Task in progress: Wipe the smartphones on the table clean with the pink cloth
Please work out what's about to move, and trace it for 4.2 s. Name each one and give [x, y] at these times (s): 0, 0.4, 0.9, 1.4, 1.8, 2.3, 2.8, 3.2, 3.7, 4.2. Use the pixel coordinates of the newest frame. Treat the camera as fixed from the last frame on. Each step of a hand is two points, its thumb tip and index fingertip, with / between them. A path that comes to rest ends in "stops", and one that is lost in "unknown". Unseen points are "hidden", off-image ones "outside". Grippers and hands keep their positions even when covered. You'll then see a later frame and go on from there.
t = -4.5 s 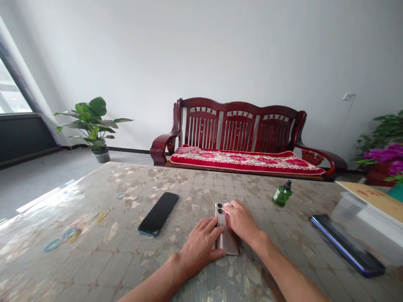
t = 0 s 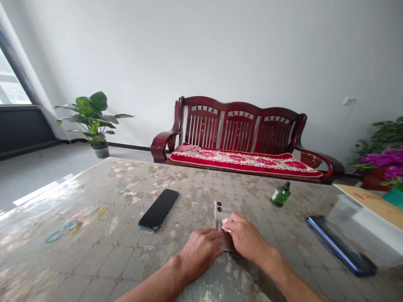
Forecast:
pink cloth: [225, 222] [224, 214] [218, 207] [216, 207] [219, 216] [223, 219] [226, 222] [223, 227] [216, 223] [217, 221]
right hand: [230, 226]/[225, 235] [226, 219]/[221, 224] [220, 212]/[214, 215] [218, 212]/[212, 216] [222, 221]/[217, 227] [227, 222]/[221, 229] [230, 225]/[223, 231] [229, 231]/[222, 239] [221, 228]/[217, 235] [221, 227]/[217, 234]

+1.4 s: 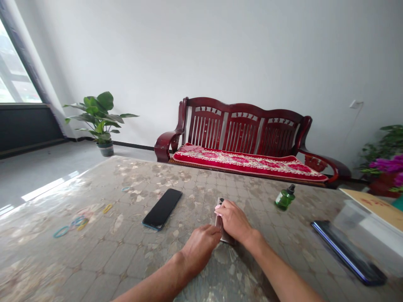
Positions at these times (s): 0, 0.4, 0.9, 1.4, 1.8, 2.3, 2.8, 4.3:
pink cloth: [219, 208] [222, 217] [226, 221] [229, 224] [226, 228] [219, 224] [220, 222] [225, 234]
right hand: [221, 213]/[215, 216] [225, 222]/[220, 228] [230, 223]/[224, 230] [233, 226]/[226, 233] [232, 232]/[225, 240] [224, 229]/[219, 236] [224, 228]/[219, 235] [232, 246]/[223, 249]

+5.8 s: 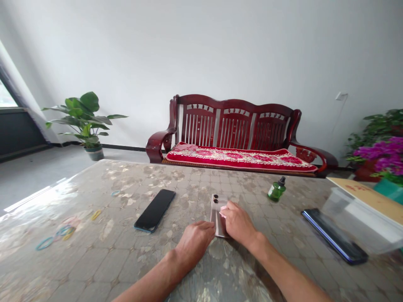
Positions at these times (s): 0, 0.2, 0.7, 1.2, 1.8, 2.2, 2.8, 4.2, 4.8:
rose-gold smartphone with black screen: [220, 216] [219, 216] [219, 216] [220, 215] [220, 216] [220, 218] [219, 214] [217, 209] [211, 210]
pink cloth: [224, 210] [223, 212] [222, 208] [222, 200] [220, 196] [225, 201] [228, 196] [207, 210] [216, 202]
left hand: [216, 233]/[216, 240] [217, 233]/[217, 240] [216, 232]/[216, 240] [213, 233]/[216, 237] [221, 244]/[219, 230] [220, 245]/[221, 224] [205, 227]/[211, 223] [199, 215]/[202, 218] [199, 213]/[201, 214]
right hand: [226, 214]/[220, 217] [225, 216]/[220, 219] [225, 212]/[219, 216] [223, 203]/[219, 206] [221, 195]/[216, 196] [227, 201]/[223, 202] [229, 194]/[225, 193] [213, 213]/[204, 208] [222, 204]/[213, 201]

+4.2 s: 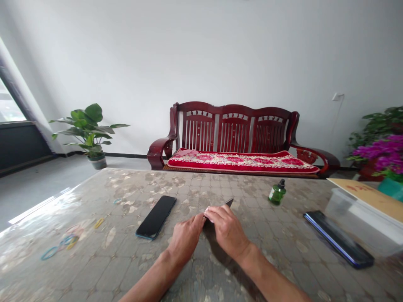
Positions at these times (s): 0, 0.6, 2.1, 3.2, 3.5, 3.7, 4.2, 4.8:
rose-gold smartphone with black screen: [217, 214] [212, 215] [215, 213] [206, 219] [207, 217] [206, 219] [206, 219] [207, 214]
pink cloth: [207, 215] [217, 207] [226, 198] [207, 198] [218, 195] [207, 198] [209, 198] [222, 200]
left hand: [200, 221]/[203, 224] [199, 219]/[202, 220] [203, 225]/[206, 230] [201, 204]/[204, 205] [202, 204]/[205, 205] [201, 203]/[205, 205] [202, 203]/[205, 204] [199, 203]/[200, 204]
right hand: [213, 218]/[204, 214] [223, 209]/[213, 206] [230, 197]/[224, 202] [215, 205]/[204, 200] [223, 198]/[214, 195] [215, 203]/[205, 199] [218, 201]/[207, 196] [215, 203]/[212, 201]

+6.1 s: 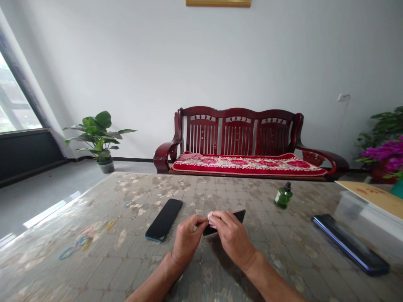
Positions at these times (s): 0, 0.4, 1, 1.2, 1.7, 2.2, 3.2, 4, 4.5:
rose-gold smartphone with black screen: [223, 222] [222, 224] [221, 224] [222, 225] [223, 225] [224, 224] [220, 224] [213, 223] [213, 222]
pink cloth: [212, 218] [222, 216] [234, 212] [221, 217] [222, 217] [247, 209] [225, 210] [218, 206] [232, 203]
left hand: [206, 222]/[207, 224] [205, 223]/[207, 225] [205, 223]/[206, 225] [205, 224]/[206, 226] [205, 225]/[206, 226] [204, 224]/[204, 226] [214, 221]/[216, 220] [206, 217]/[208, 217] [206, 216]/[207, 215]
right hand: [217, 223]/[208, 218] [226, 219]/[218, 218] [237, 215]/[229, 212] [226, 220]/[218, 219] [228, 219]/[220, 221] [244, 209]/[240, 208] [228, 209]/[222, 213] [226, 211]/[215, 203] [232, 205]/[225, 200]

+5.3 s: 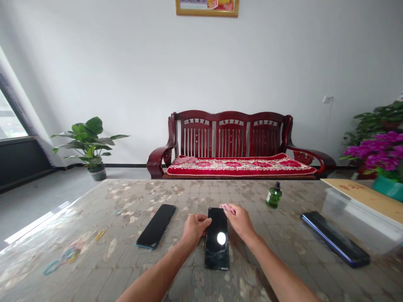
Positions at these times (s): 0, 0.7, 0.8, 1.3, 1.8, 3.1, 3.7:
pink cloth: [227, 209] [224, 217] [224, 216] [221, 221] stops
left hand: [215, 216]/[210, 223] [209, 226]/[208, 221] [209, 227]/[208, 221] [206, 245]/[211, 238] [202, 246]/[210, 245] [214, 214]/[212, 221] [222, 220]/[220, 218]
right hand: [224, 207]/[221, 206] [226, 217]/[219, 215] [226, 218]/[219, 216] [226, 223]/[218, 222] [224, 224]/[220, 218] [219, 219]/[220, 218] [222, 219]/[222, 220]

